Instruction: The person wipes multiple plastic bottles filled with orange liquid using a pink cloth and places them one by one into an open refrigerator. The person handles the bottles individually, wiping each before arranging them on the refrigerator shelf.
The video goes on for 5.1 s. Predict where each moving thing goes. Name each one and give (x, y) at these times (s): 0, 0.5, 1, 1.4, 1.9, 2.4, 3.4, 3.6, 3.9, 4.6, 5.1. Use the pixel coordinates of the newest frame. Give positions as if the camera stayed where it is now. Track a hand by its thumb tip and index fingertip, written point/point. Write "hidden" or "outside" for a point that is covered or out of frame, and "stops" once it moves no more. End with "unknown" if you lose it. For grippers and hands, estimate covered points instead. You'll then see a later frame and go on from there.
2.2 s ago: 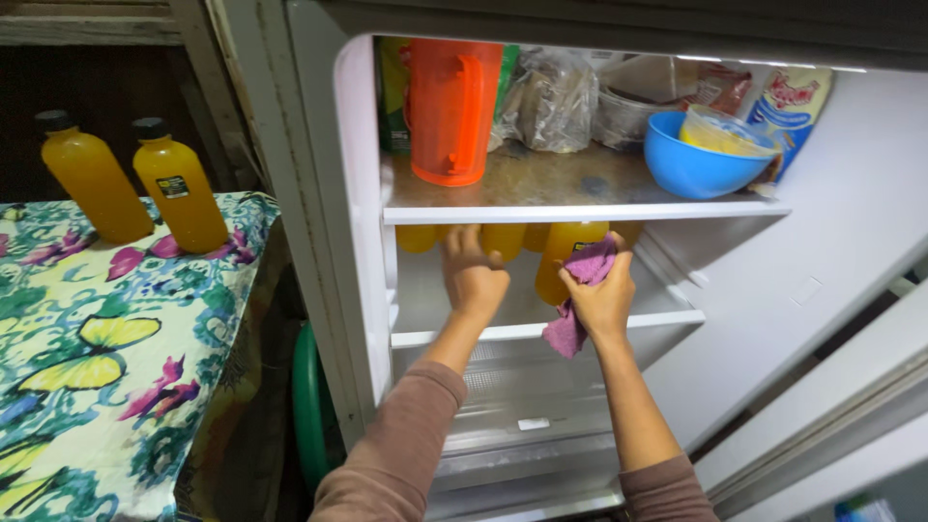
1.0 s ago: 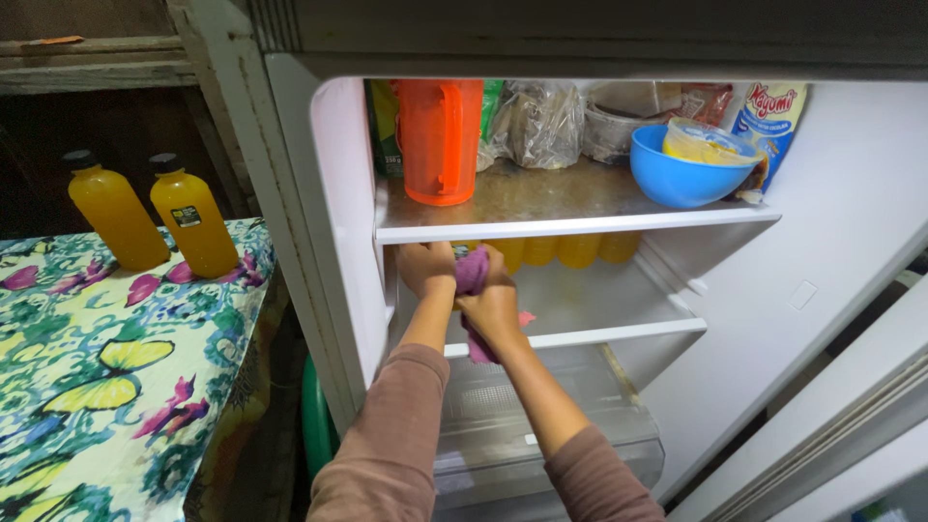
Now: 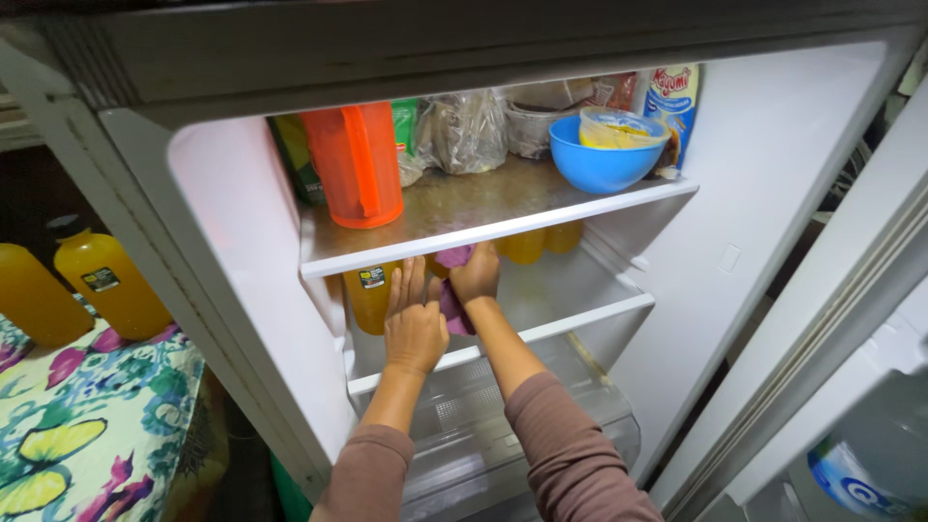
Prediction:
pink cloth: (454, 290) (450, 291) (465, 293) (475, 295) (216, 452) (102, 381) (151, 289) (142, 300) (116, 390) outside outside
orange juice bottle with black cap: (110, 283) (110, 283) (110, 283) (110, 283) (110, 283) (110, 283) (102, 258) (85, 277) outside outside outside
left hand: (438, 310)/(436, 282) (439, 314)/(436, 290) (440, 315)/(437, 292) (452, 340)/(421, 307) (122, 518)/(114, 476) (7, 403)/outside (7, 371)/outside (11, 361)/outside (33, 376)/outside outside outside/(82, 513)
right hand: (459, 260)/(475, 235) (446, 255)/(468, 241) (481, 248)/(504, 226) (493, 269)/(492, 262) (268, 439)/(241, 420) (93, 368)/(91, 361) (111, 293)/(161, 274) (103, 310)/(142, 298) (70, 397)/(87, 383) outside outside

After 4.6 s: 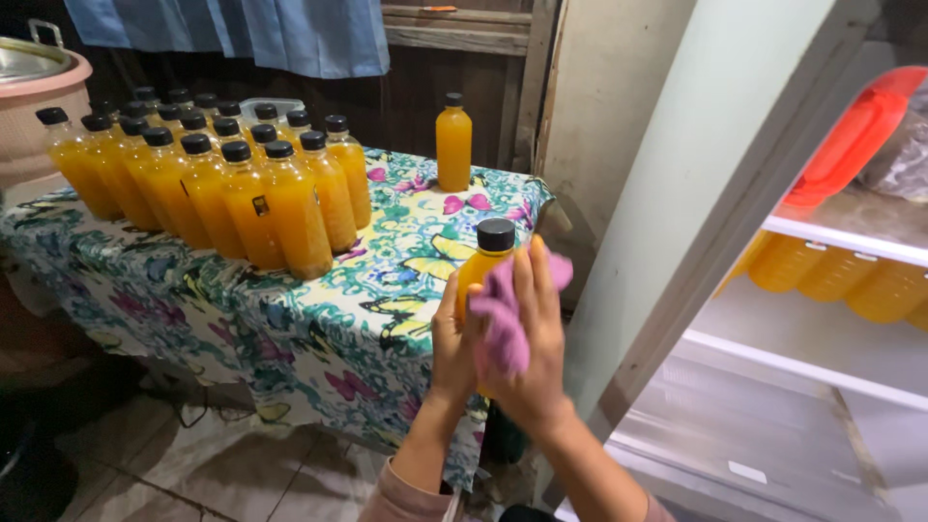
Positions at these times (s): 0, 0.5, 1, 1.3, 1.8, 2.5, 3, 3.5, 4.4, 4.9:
pink cloth: (510, 304) (569, 334) (614, 375) (578, 376) (606, 442) (764, 481) (892, 407) (859, 357) (780, 289) (661, 357)
orange juice bottle with black cap: (483, 297) (525, 398) (559, 387) (536, 376) (566, 351) (750, 411) (860, 349) (864, 314) (755, 282) (773, 277)
left hand: (476, 293)/(487, 268) (488, 317)/(532, 314) (569, 389)/(541, 329) (559, 372)/(539, 324) (587, 359)/(526, 300) (723, 431)/(713, 374) (834, 402)/(818, 322) (820, 342)/(821, 290) (759, 348)/(775, 308) (593, 283)/(591, 269)
right hand: (478, 316)/(503, 263) (540, 302)/(523, 278) (597, 314)/(566, 285) (595, 296)/(557, 260) (543, 397)/(542, 366) (791, 430)/(797, 385) (878, 352)/(920, 318) (848, 313)/(917, 314) (772, 300)/(791, 266) (634, 312)/(642, 299)

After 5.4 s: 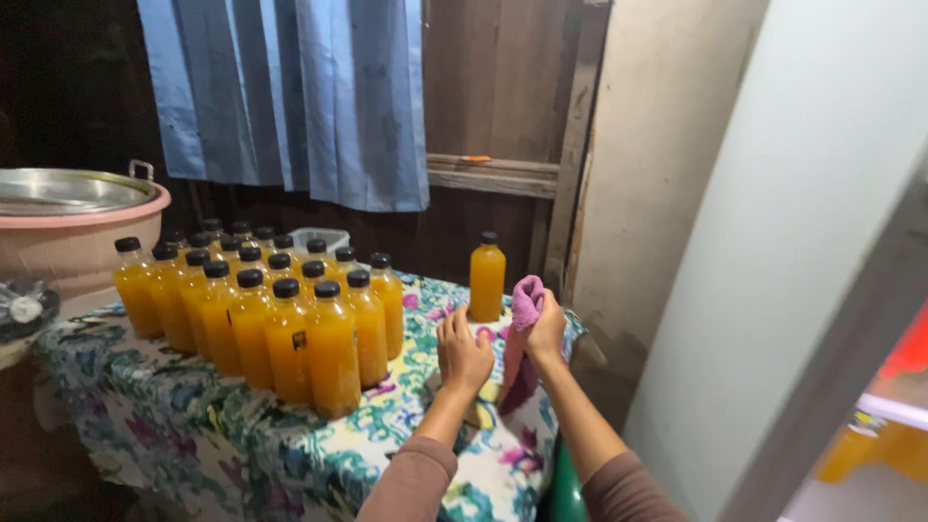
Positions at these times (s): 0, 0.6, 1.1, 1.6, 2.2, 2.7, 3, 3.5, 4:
pink cloth: (522, 326) (487, 274) (524, 321) (679, 517) outside outside outside outside outside
orange juice bottle with black cap: (487, 280) (483, 291) (498, 329) outside outside outside outside outside outside
left hand: (483, 331)/(463, 305) (474, 333)/(447, 304) (461, 309)/(446, 296) outside/(609, 491) outside outside outside outside outside
right hand: (519, 303)/(532, 295) (485, 266)/(482, 234) (521, 286)/(532, 268) (643, 451)/(637, 408) (698, 509)/(644, 489) outside outside/(673, 504) outside outside

